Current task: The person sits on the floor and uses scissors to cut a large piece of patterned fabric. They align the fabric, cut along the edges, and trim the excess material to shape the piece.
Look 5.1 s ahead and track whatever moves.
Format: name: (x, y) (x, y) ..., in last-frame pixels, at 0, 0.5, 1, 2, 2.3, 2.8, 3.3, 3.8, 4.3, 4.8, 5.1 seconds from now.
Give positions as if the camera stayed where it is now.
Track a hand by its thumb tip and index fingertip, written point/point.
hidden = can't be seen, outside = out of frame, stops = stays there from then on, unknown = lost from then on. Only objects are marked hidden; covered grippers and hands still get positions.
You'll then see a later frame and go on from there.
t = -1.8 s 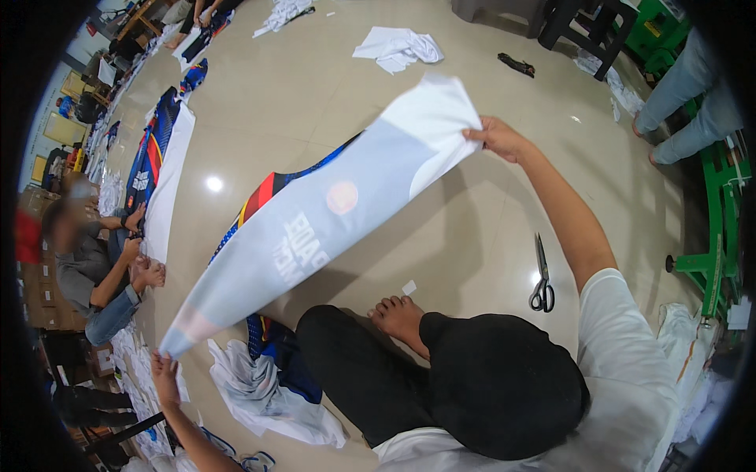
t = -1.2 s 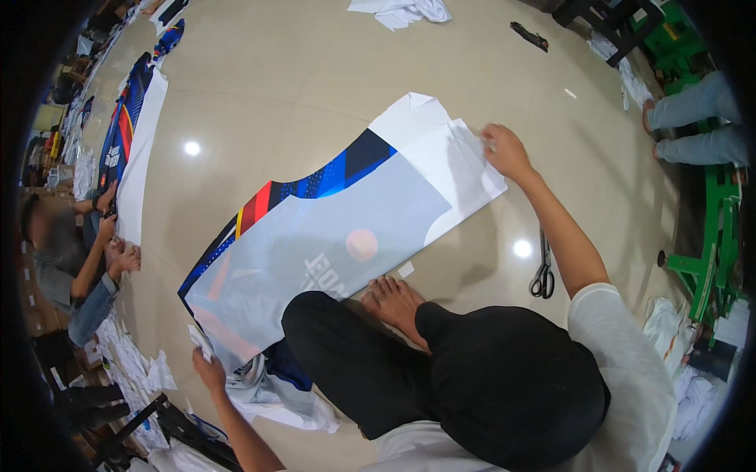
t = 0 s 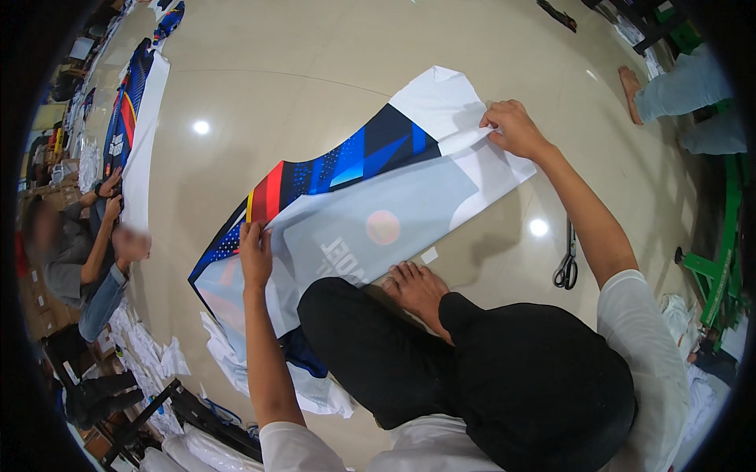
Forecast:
patterned jersey fabric panel: (352, 222) (341, 212) (341, 211) (339, 210) (340, 209) (339, 209) (338, 208) (340, 205) (338, 205) (340, 204) (331, 202)
left hand: (266, 231)/(263, 220) (248, 198)/(245, 201) (249, 196)/(246, 200) (248, 197)/(244, 200) (250, 197)/(244, 199) (249, 192)/(243, 195) (250, 191)/(244, 194) (289, 187)/(266, 169) (325, 192)/(300, 165) (343, 191)/(320, 160) (436, 208)/(426, 164)
right hand: (489, 129)/(485, 122) (454, 94)/(454, 88) (449, 89)/(448, 81) (442, 82)/(444, 73) (443, 80)/(445, 72) (444, 81)/(446, 72) (445, 81)/(447, 72) (449, 70)/(455, 63) (431, 108)/(434, 83) (447, 125)/(461, 94) (461, 132)/(480, 104)

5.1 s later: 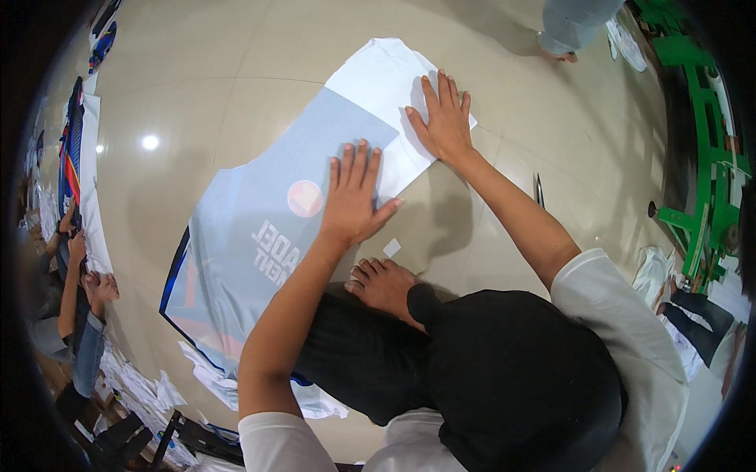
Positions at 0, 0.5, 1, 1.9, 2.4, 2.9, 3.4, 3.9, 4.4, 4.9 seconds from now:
black scissors: (540, 201) (540, 201) (540, 201) (540, 201) (540, 201) (540, 201) (541, 224) (541, 219) (466, 225) (444, 205)
left hand: (391, 196)/(375, 151) (393, 202)/(398, 171) (402, 202)/(388, 159) (369, 135)/(343, 103) (359, 123)/(328, 96) (378, 134)/(350, 104) (378, 154)/(345, 128) stops

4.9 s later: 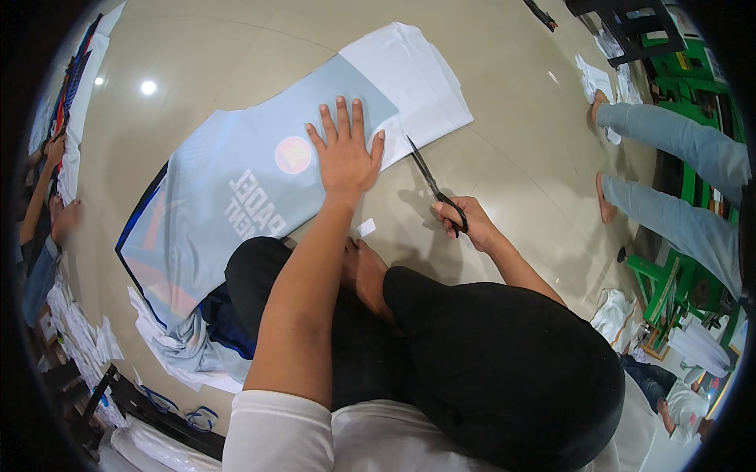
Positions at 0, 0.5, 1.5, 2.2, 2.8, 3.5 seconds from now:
black scissors: (435, 189) (436, 189) (427, 180) (421, 170) (413, 169) (406, 160)
right hand: (435, 204)/(446, 221) (434, 208)/(445, 222) (419, 199)/(429, 215) (407, 186)/(416, 203) (398, 185)/(403, 203) (388, 175)/(392, 191)

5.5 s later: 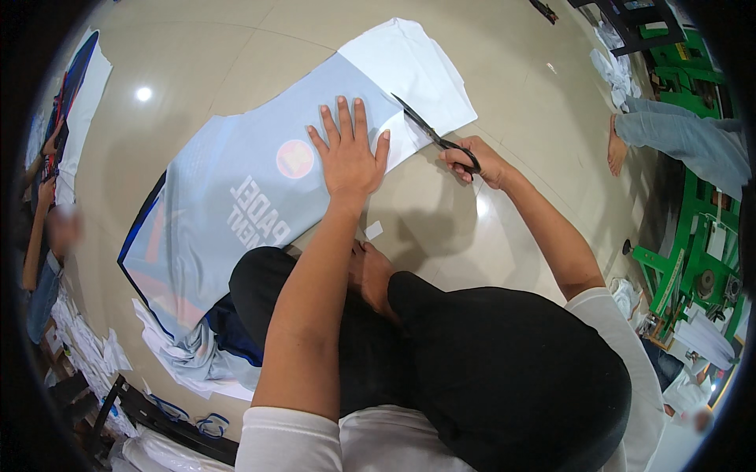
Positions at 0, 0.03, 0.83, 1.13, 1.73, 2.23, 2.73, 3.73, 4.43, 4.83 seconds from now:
black scissors: (435, 136) (435, 135) (435, 137) (431, 131) (426, 129) (414, 115) (409, 111) (396, 95) (386, 86) (384, 86)
right hand: (440, 157)/(453, 166) (440, 156)/(453, 166) (439, 158)/(454, 168) (433, 149)/(450, 161) (427, 148)/(445, 158) (417, 133)/(435, 145) (412, 127)/(432, 140) (397, 110)/(418, 123) (387, 99)/(408, 113) (384, 100)/(404, 111)

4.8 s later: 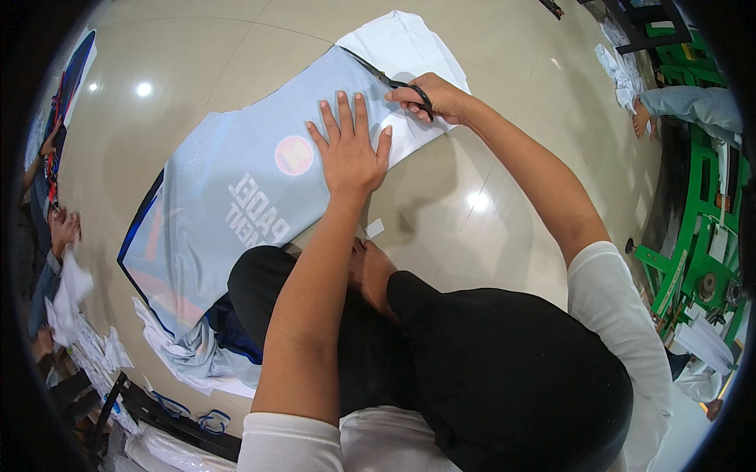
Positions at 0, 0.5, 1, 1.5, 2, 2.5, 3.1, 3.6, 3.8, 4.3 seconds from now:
patterned jersey fabric panel: (261, 172) (261, 172) (261, 172) (261, 172) (261, 172) (261, 172) (253, 164) (263, 187) (289, 183) (289, 183)
black scissors: (386, 80) (380, 71) (407, 57) (528, 152) (570, 233) (441, 191) (464, 182) (438, 192) (437, 185) (429, 184)
white fabric offcut: hidden hidden (404, 50) (506, 139) (562, 217) stops
right hand: (386, 95)/(407, 106) (381, 86)/(401, 97) (408, 84)/(430, 82) (519, 171)/(529, 174) (553, 236)/(556, 247) (440, 208)/(452, 225) (454, 200)/(466, 217) (437, 215)/(454, 227) (433, 207)/(450, 221) (427, 204)/(446, 218)

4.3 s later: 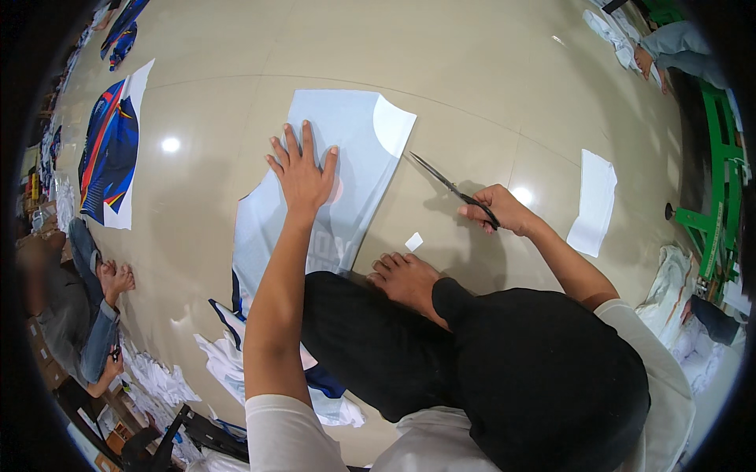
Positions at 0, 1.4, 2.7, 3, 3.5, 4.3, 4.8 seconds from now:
black scissors: (457, 191) (445, 183) (439, 180) (438, 179) (438, 180) (425, 182) (420, 181)
right hand: (459, 211)/(480, 220) (453, 203)/(471, 210) (447, 199)/(464, 206) (447, 200)/(464, 206) (448, 201)/(464, 207) (433, 207)/(448, 216) (427, 205)/(442, 213)

